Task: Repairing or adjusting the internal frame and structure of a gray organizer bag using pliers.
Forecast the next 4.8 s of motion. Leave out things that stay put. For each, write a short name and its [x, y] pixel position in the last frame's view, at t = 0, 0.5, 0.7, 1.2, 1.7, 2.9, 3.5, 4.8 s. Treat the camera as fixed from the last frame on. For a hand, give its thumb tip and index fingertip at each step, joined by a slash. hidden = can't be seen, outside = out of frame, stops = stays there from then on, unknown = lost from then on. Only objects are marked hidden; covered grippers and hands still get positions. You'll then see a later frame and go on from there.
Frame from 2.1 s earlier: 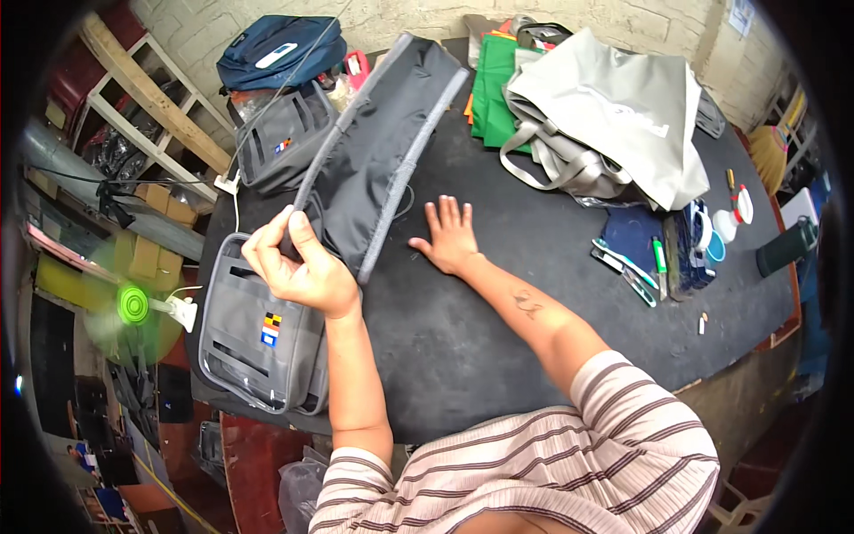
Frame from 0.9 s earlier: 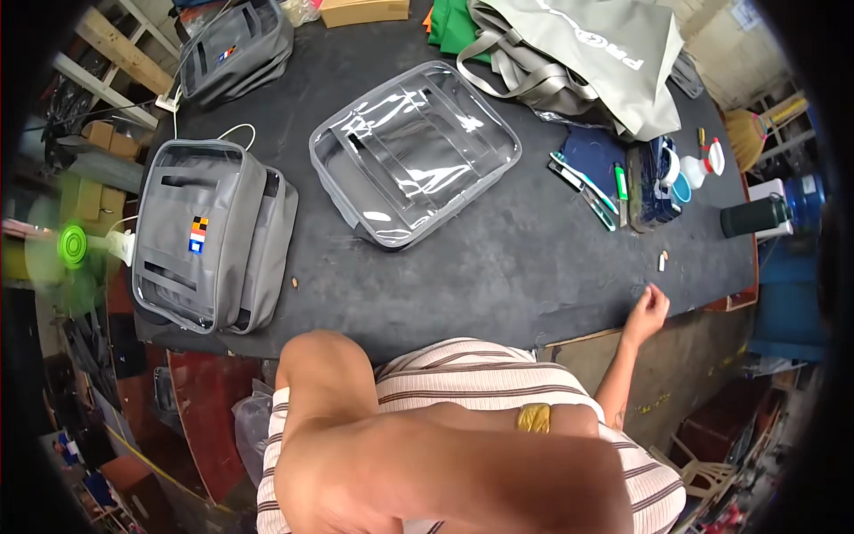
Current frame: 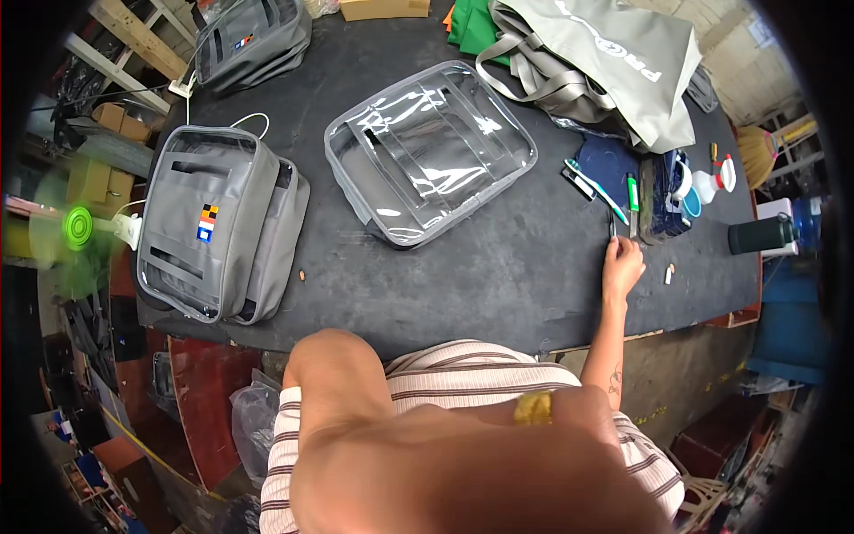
green-handled thread snips: [612, 231] [612, 232] [601, 224] [554, 194] [530, 189] [538, 183] [540, 197] [529, 201]
left hand: outside [670, 484]/[694, 467] [639, 326]/[680, 292] [499, 178]/[494, 179] [492, 174]/[488, 174] [498, 179]/[498, 178] [498, 196]/[499, 188] [490, 183]/[490, 180]
right hand: [612, 239]/[615, 240] [615, 243]/[615, 243] [629, 239]/[630, 236] [545, 203]/[559, 189] [521, 195]/[532, 185] [515, 178]/[532, 171] [519, 193]/[533, 183] [515, 212]/[528, 203]

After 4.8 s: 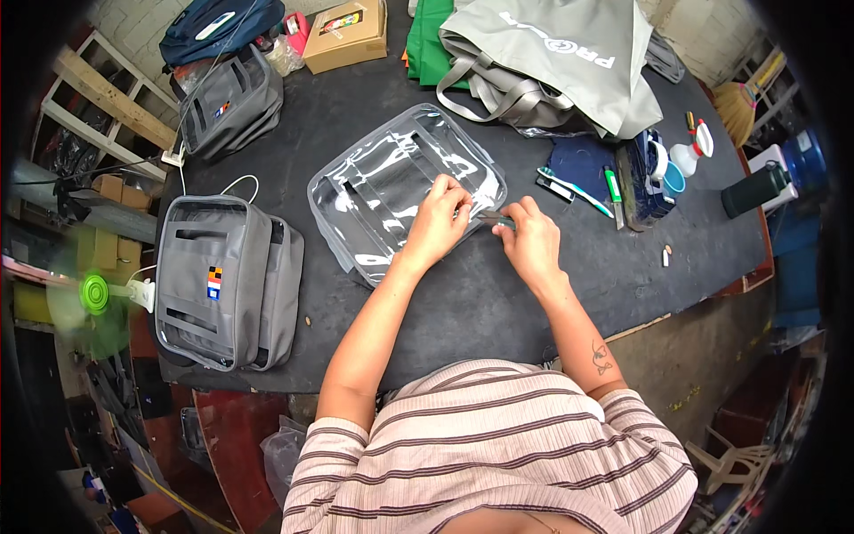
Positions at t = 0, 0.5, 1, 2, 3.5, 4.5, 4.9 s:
green-handled thread snips: [499, 219] [499, 220] [497, 218] [499, 223] [514, 221] [534, 239] [580, 223]
left hand: [468, 207]/[467, 204] [468, 210]/[469, 207] [468, 213]/[468, 208] [468, 214]/[468, 210] [494, 217]/[493, 214] [473, 217]/[473, 215] [499, 281]/[510, 258]
right hand: [497, 230]/[507, 219] [501, 231]/[509, 217] [495, 230]/[505, 215] [494, 228]/[502, 221] [513, 227]/[521, 219] [521, 239]/[530, 228] [560, 220]/[567, 216]

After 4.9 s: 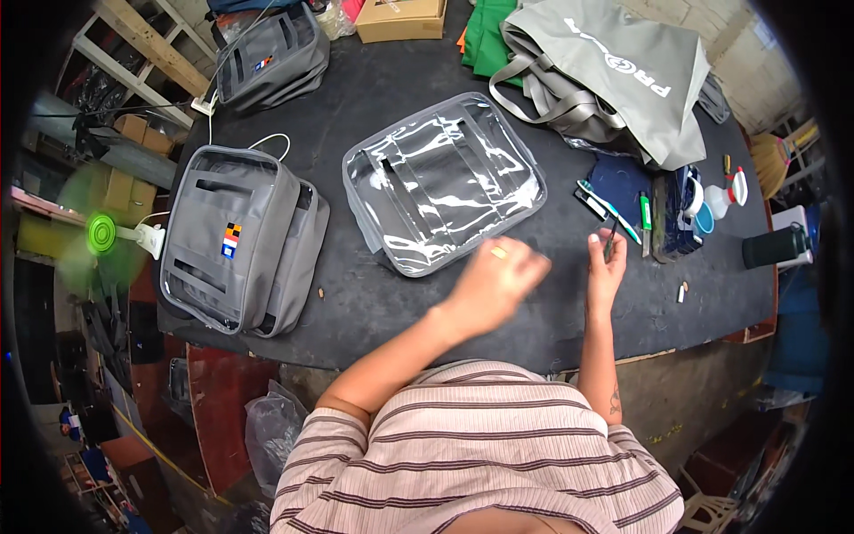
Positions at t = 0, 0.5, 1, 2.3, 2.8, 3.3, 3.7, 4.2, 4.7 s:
gray organizer bag with clear panel: [443, 184] [494, 162] [481, 193] [478, 194] [475, 195] [476, 188] [479, 189] stops
green-handled thread snips: [610, 243] [572, 174] [533, 143] [494, 173] [490, 175] [538, 151] [543, 154] [545, 160] [546, 150]
left hand: [525, 286]/[541, 266] [460, 181]/[464, 156] [458, 184]/[461, 151] [452, 161]/[450, 168] [450, 159]/[449, 169] [481, 127]/[465, 100] [475, 100]/[480, 101] [498, 109]/[492, 107] [495, 119]/[492, 111]
right hand: [591, 236]/[598, 233] [528, 177]/[554, 159] [521, 174]/[552, 123] [497, 185]/[499, 165] [495, 183]/[493, 164] [502, 172]/[549, 130] [507, 175]/[552, 133] [508, 177]/[553, 135] [512, 164]/[560, 124]

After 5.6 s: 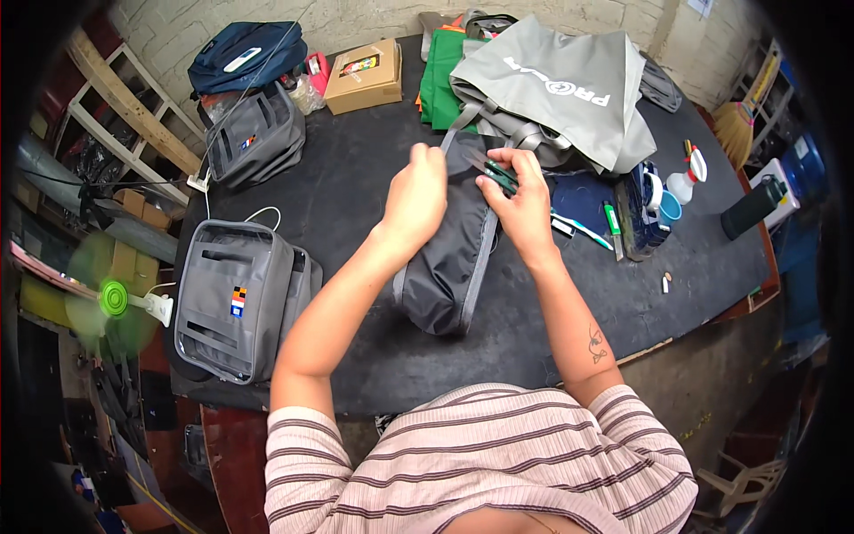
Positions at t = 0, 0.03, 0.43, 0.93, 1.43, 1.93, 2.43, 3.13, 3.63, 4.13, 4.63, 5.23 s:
green-handled thread snips: [495, 172] [496, 172] [468, 177] [460, 184] [470, 177] [479, 171] [489, 165] [462, 173] [460, 182] [468, 174] [462, 189] [469, 170]
left hand: [435, 178]/[434, 179] [432, 171]/[432, 175] [413, 164]/[423, 168] [414, 164]/[425, 164] [418, 176]/[409, 151] [405, 172]/[408, 168] [416, 175]/[420, 173] [417, 174]/[411, 181] [420, 172]/[412, 178] [422, 199]/[419, 198] [414, 182]/[423, 194] [400, 182]/[403, 186]
right hand: [481, 180]/[493, 156] [481, 182]/[494, 156] [460, 194]/[469, 171] [455, 197]/[463, 177] [482, 179]/[505, 156] [477, 182]/[486, 163] [472, 178]/[500, 149] [461, 187]/[475, 164] [456, 194]/[467, 176] [468, 188]/[481, 165] [466, 199]/[476, 175] [471, 182]/[487, 159]

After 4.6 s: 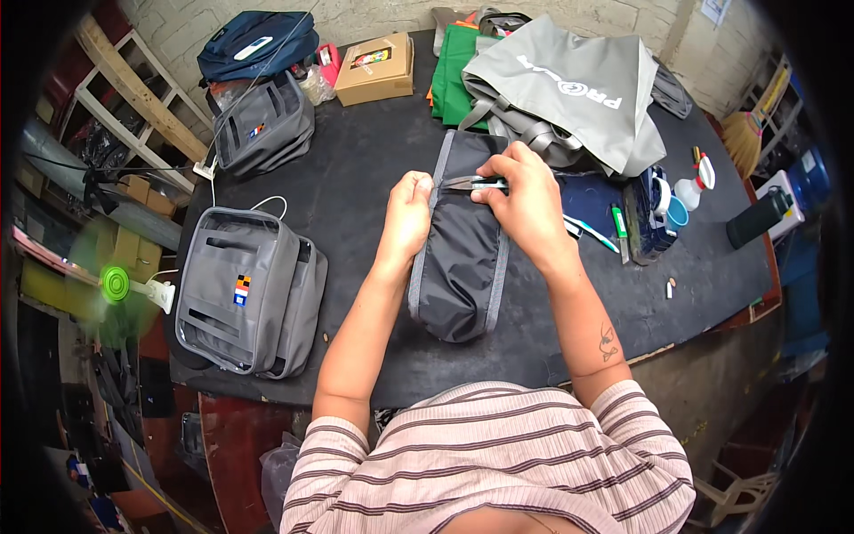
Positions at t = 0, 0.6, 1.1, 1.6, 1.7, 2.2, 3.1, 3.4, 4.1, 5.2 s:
gray organizer bag with clear panel: [459, 235] [462, 236] [484, 178] [461, 140] [465, 145] [468, 143] [472, 150] [472, 151] [472, 157] [481, 176]
green-handled thread snips: [475, 184] [482, 166] [542, 130] [507, 193] [505, 191] [499, 192] [507, 186] [498, 185] [538, 193] [556, 267]
black lighter with white label: [571, 228] [571, 228] [571, 228] [571, 228] [571, 228] [571, 228] [571, 228] [571, 228] [571, 228] [591, 212]
left hand: [426, 176]/[435, 187] [412, 175]/[414, 179] [462, 182]/[451, 124] [457, 177]/[456, 123] [460, 178]/[459, 120] [468, 171]/[462, 120] [467, 170]/[465, 124] [468, 174]/[470, 130] [468, 180]/[469, 132] [464, 222]/[472, 167]
right hand: [478, 194]/[489, 171] [484, 178]/[501, 156] [511, 133]/[512, 107] [500, 199]/[506, 182] [501, 204]/[506, 186] [500, 201]/[501, 182] [501, 200]/[501, 185] [498, 196]/[502, 177] [538, 200]/[538, 183] [586, 215]/[583, 207]

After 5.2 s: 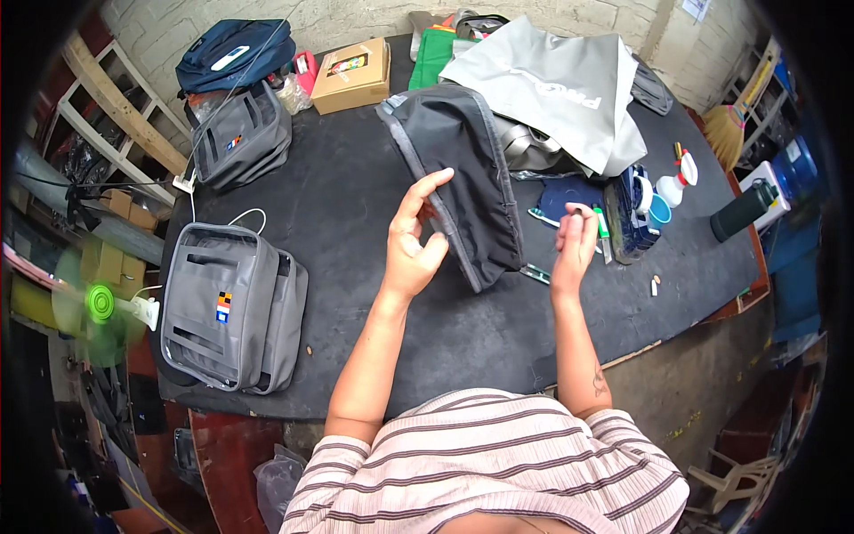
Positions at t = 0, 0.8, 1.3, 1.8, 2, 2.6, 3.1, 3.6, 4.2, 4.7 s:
gray organizer bag with clear panel: [456, 184] [449, 174] [454, 175] [456, 174] [461, 175] [451, 175] [462, 171] stops
black lighter with white label: [570, 216] [470, 259] [461, 273] [471, 267] [474, 265] [460, 272] [450, 273] [453, 271] stops
left hand: [441, 232]/[447, 176] [404, 221]/[439, 199] [412, 221]/[438, 193] [430, 244]/[440, 193] [435, 246]/[454, 200] [422, 247]/[440, 214] [409, 240]/[419, 234] [409, 235]/[424, 235] [404, 241]/[423, 236] [414, 236]/[424, 238]
right hand: [565, 218]/[563, 210] [446, 257]/[462, 247] [439, 269]/[447, 243] [445, 265]/[456, 246] [449, 262]/[463, 248] [435, 271]/[449, 257] [430, 266]/[437, 255] [436, 269]/[442, 260] [436, 264]/[443, 258] [437, 260]/[445, 254]

